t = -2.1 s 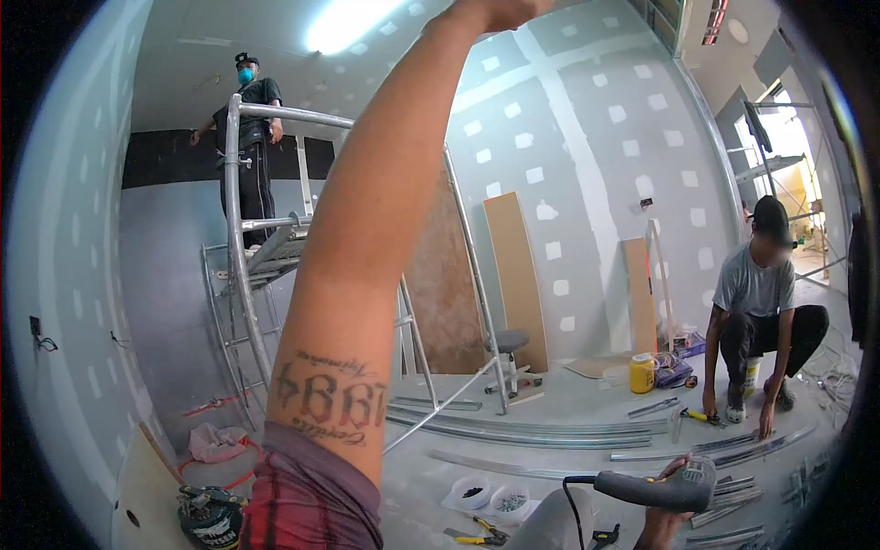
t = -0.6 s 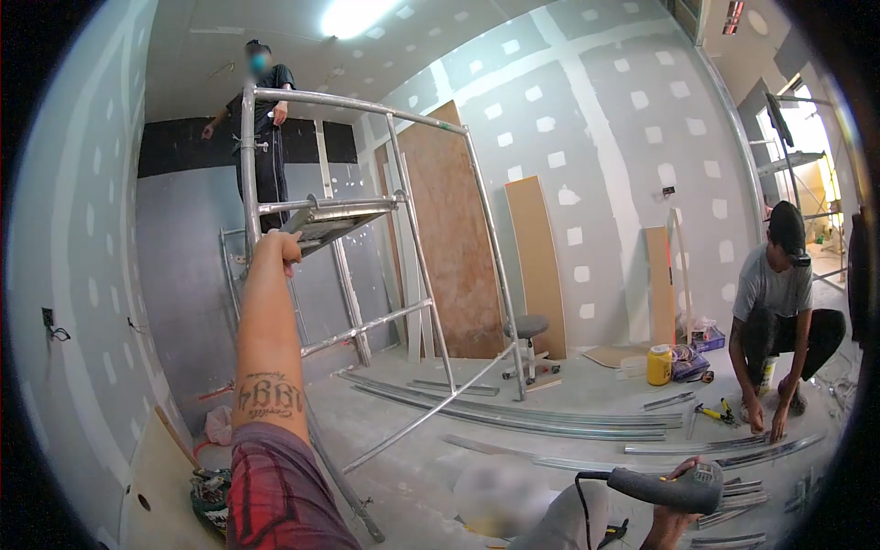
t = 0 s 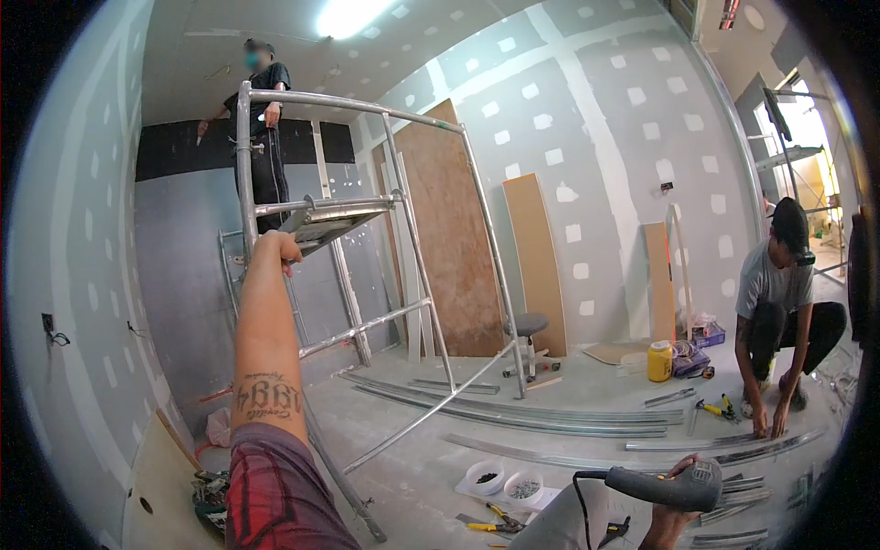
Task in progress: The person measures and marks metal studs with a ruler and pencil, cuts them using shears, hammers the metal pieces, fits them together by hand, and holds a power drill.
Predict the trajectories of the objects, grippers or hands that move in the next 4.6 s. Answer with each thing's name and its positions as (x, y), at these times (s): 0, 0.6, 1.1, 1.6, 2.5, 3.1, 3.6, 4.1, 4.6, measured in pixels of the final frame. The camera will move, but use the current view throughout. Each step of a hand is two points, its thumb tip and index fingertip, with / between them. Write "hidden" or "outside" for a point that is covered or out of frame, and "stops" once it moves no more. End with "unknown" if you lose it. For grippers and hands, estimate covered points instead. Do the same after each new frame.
gray corded power drill: (681, 488) (682, 488) (680, 492) (666, 495) (660, 498) (664, 497) (663, 493) (672, 493) (679, 495)
left hand: (298, 260)/(293, 233) (303, 259)/(294, 262) (273, 262)/(256, 268) outside unknown
right hand: (709, 478)/(699, 458) (709, 479)/(700, 457) (705, 484)/(700, 463) (703, 480)/(691, 458) (703, 477)/(691, 454) (711, 480)/(692, 457) (675, 468)/(679, 463) (674, 460)/(673, 478) (678, 466)/(684, 476)

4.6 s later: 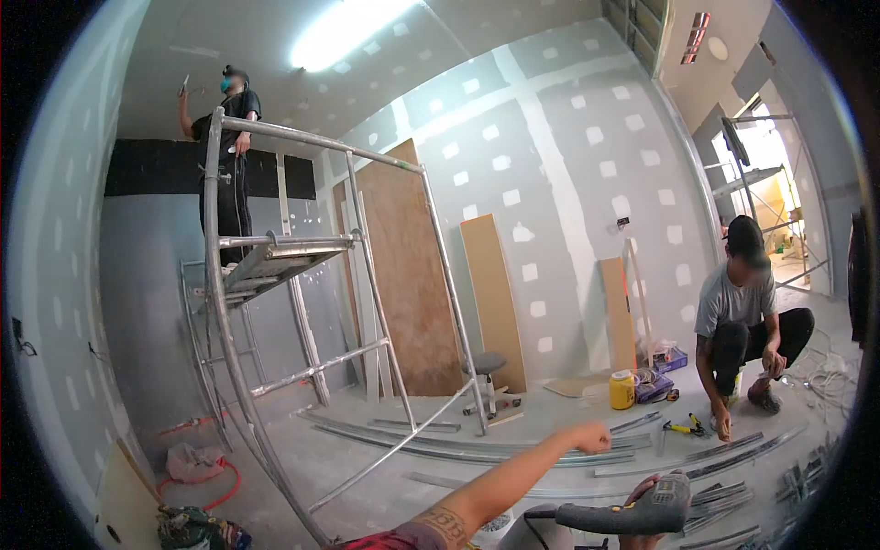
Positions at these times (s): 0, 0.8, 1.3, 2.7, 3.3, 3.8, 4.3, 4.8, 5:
gray corded power drill: (645, 513) (640, 508) (645, 509) (638, 511) (624, 518) (623, 520) (628, 516) stops
left hand: (604, 452)/(606, 450) (575, 509)/(590, 501) (563, 503)/(584, 503) (563, 511)/(577, 508) (740, 276)/(759, 227) (778, 222)/(797, 177) (785, 224)/(795, 175) (780, 228)/(789, 177) (780, 229)/(791, 180)
right hand: (640, 486)/(647, 495) (647, 480)/(647, 492) (649, 480)/(648, 495) (639, 480)/(652, 479) (682, 498)/(665, 482) (679, 499)/(657, 482) (684, 498)/(662, 482) stops

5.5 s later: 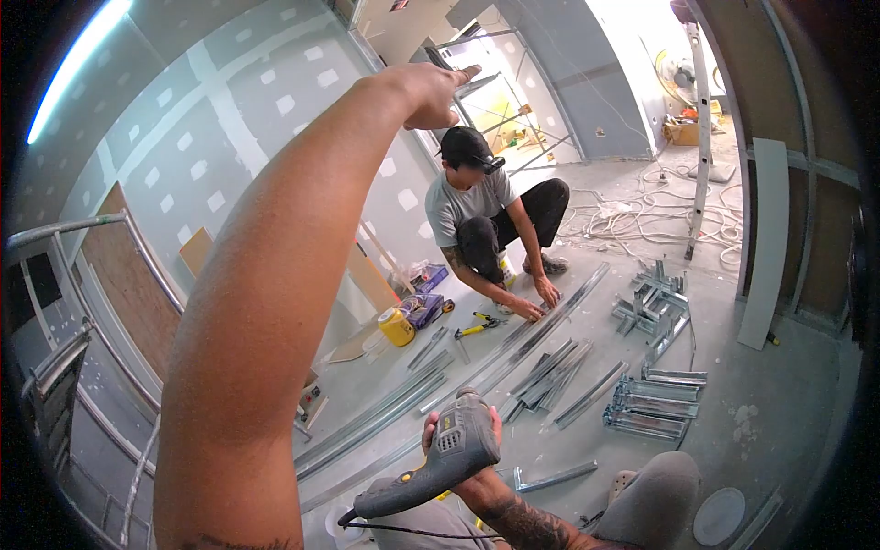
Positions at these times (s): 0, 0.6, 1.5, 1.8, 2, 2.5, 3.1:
gray corded power drill: (450, 454) (449, 455) (448, 456) (448, 453) (459, 448) (505, 417) (489, 423)
right hand: (493, 408)/(451, 408) (494, 408)/(452, 410) (494, 408)/(454, 411) (494, 408)/(450, 407) (514, 402)/(473, 395) (560, 385)/(521, 382) (535, 388)/(499, 391)

